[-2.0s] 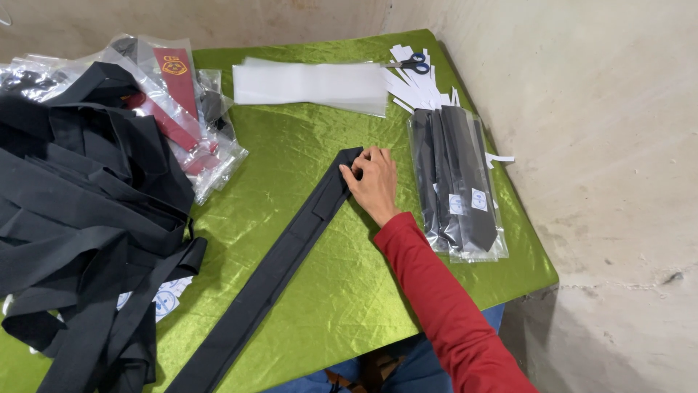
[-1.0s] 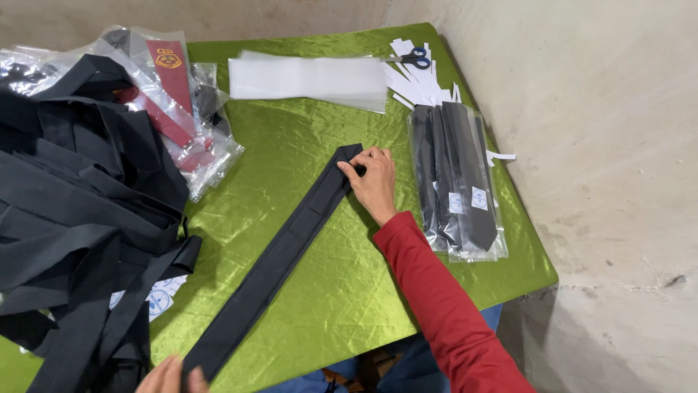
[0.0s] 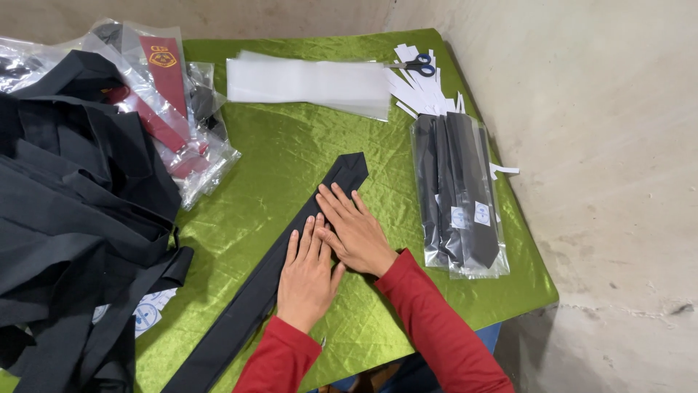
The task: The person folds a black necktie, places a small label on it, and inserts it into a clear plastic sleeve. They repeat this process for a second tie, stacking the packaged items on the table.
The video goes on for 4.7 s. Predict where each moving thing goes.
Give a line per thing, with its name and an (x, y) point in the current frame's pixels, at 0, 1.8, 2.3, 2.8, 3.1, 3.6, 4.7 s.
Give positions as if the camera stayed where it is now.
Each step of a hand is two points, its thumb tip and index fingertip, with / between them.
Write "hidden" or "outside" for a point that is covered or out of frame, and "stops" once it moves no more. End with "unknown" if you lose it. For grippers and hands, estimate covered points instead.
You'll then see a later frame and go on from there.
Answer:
black necktie: (260, 288) (253, 297) (246, 304) (244, 324) (280, 290) (298, 236) (308, 225)
right hand: (317, 230)/(317, 194) (361, 181)/(355, 162) (350, 193)/(345, 176) outside (211, 374)/(194, 360) (319, 186)/(312, 184) (344, 158)/(350, 151)

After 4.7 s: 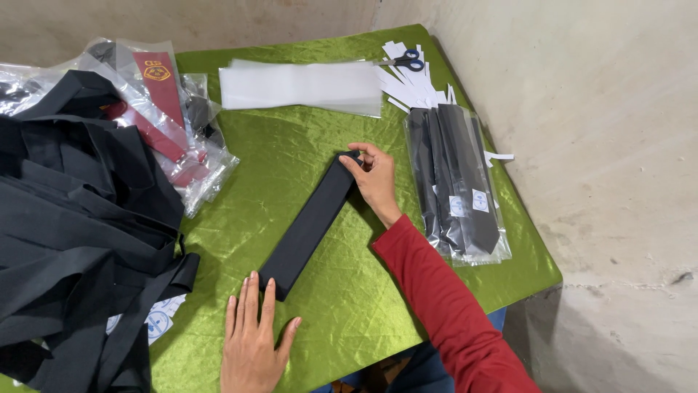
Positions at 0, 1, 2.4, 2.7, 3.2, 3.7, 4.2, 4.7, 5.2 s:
black necktie: (311, 224) (313, 221) (341, 230) (347, 229) (353, 229) stops
left hand: (300, 321)/(270, 278) (314, 302)/(296, 262) (342, 283)/(319, 261) (341, 272)/(325, 248) (354, 274)/(344, 246) (344, 195)/(338, 168) (344, 202)/(337, 176) (341, 205)/(337, 179) (339, 205)/(335, 178)
right hand: (342, 156)/(347, 149) (336, 191)/(335, 169) (349, 179)/(348, 158) (374, 198)/(374, 172) (377, 220)/(370, 193) (366, 171)/(358, 150) (348, 183)/(345, 161) (345, 192)/(340, 174) (346, 201)/(343, 175)

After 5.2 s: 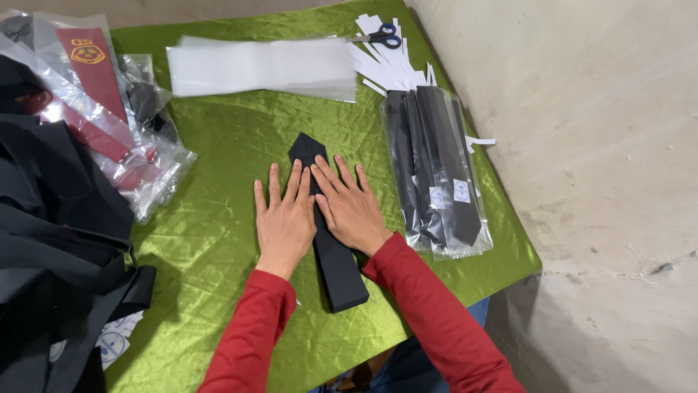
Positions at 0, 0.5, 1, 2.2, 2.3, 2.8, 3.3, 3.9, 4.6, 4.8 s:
black necktie: (326, 227) (325, 227) (331, 227) (318, 230) (318, 233) (316, 243) (314, 240) (306, 249) stops
left hand: (310, 200)/(305, 171) (308, 205)/(287, 185) (318, 207)/(295, 175) (330, 319)/(294, 273) (331, 322)/(294, 275) (327, 333)/(289, 279) (303, 321)/(302, 308) (304, 347)/(302, 315) (316, 360)/(302, 323) (342, 383)/(299, 327)
right hand: (318, 197)/(313, 168) (317, 197)/(314, 168) (325, 187)/(314, 178) (325, 177)/(323, 163) (325, 176)/(321, 164) (325, 173)/(326, 157) (333, 163)/(331, 151) (322, 171)/(327, 155) (293, 345)/(281, 306) (292, 313)/(287, 266)

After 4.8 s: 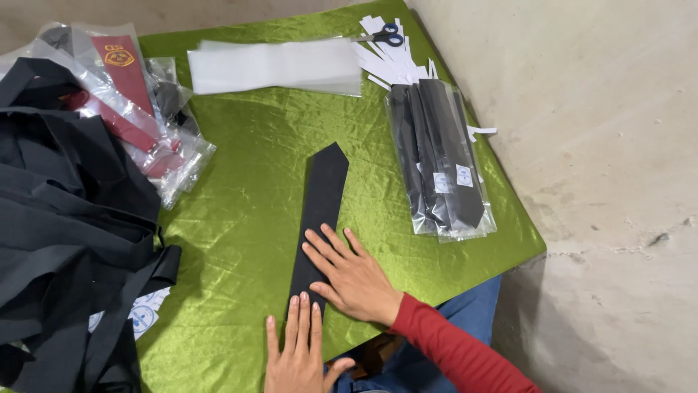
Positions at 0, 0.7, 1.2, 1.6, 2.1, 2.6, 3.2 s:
left hand: (355, 357)/(314, 305) (338, 357)/(314, 314) (322, 331)/(311, 302) (326, 324)/(314, 296) (327, 320)/(309, 288) (322, 319)/(308, 289) (319, 326)/(306, 296)
right hand: (309, 289)/(303, 246) (311, 196)/(310, 162) (323, 183)/(327, 152) (332, 174)/(334, 158) (335, 171)/(336, 158) stops

